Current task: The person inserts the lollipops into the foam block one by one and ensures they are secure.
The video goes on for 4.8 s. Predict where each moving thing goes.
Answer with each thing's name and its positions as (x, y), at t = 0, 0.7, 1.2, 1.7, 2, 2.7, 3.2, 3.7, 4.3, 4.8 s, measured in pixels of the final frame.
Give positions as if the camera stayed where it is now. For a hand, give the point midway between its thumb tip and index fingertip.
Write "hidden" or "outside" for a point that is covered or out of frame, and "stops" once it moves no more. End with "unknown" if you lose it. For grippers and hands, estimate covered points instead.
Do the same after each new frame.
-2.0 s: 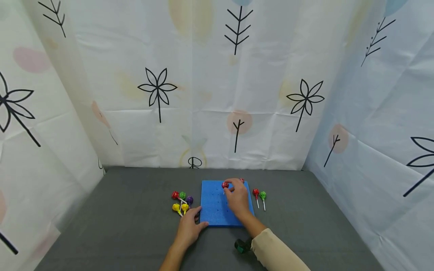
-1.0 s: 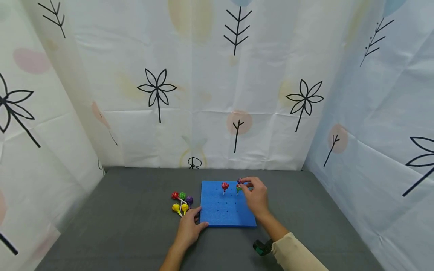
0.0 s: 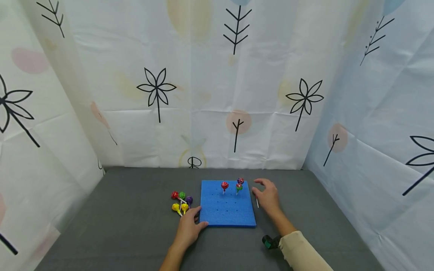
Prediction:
green lollipop: (263, 194) (263, 194) (263, 194) (263, 194) (263, 194) (265, 195) (265, 199) (264, 196) (256, 191) (248, 189)
right hand: (253, 186) (260, 190) (261, 191) (260, 192) (261, 193) (263, 193) (263, 197) (262, 194) (255, 189) (247, 186)

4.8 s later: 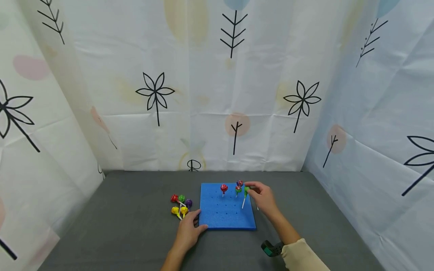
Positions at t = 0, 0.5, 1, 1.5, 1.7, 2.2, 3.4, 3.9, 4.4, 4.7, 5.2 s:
green lollipop: (247, 190) (242, 189) (235, 189) (230, 191) (228, 192) (224, 194) (218, 196) stops
right hand: (246, 188) (241, 187) (234, 188) (229, 191) (227, 191) (221, 194) (217, 196) (222, 195) (234, 199) (242, 197) (248, 193)

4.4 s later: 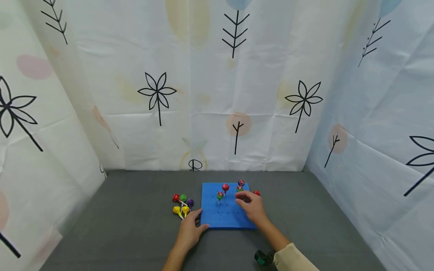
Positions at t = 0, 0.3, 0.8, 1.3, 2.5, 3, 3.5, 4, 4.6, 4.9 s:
right hand: (235, 198) (244, 197) (249, 193) (250, 191) (253, 195) (255, 195) (256, 196) (256, 193) (253, 189) (250, 188)

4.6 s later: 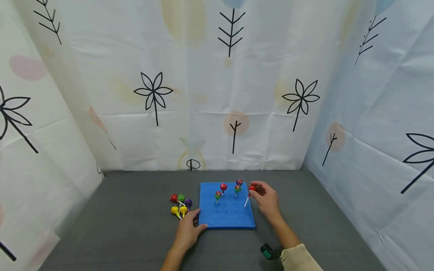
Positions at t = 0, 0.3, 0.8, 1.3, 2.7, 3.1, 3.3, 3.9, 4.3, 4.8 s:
red lollipop: (252, 188) (250, 188) (245, 187) (239, 189) (228, 192) (228, 193) (228, 193) (226, 196) stops
right hand: (250, 188) (248, 187) (243, 187) (236, 190) (224, 195) (225, 196) (225, 196) (225, 198) (230, 193) (245, 192)

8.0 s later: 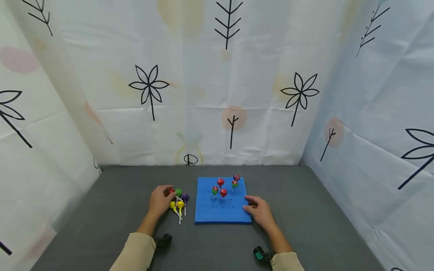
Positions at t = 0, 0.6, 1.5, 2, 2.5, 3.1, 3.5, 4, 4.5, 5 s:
red lollipop: hidden (172, 192) (172, 192) (169, 183) (177, 175) (195, 173) (202, 178) (202, 180) (206, 179) (211, 178)
left hand: (172, 191) (168, 193) (169, 194) (167, 184) (177, 175) (195, 174) (202, 178) (202, 180) (206, 179) (211, 179)

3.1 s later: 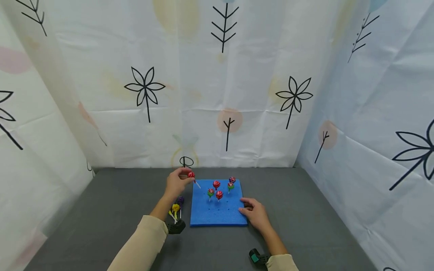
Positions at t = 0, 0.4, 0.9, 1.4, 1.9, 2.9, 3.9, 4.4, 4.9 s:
red lollipop: (191, 175) (198, 180) (198, 182) (202, 181) (206, 180) stops
left hand: (191, 176) (197, 180) (198, 182) (202, 181) (207, 182) stops

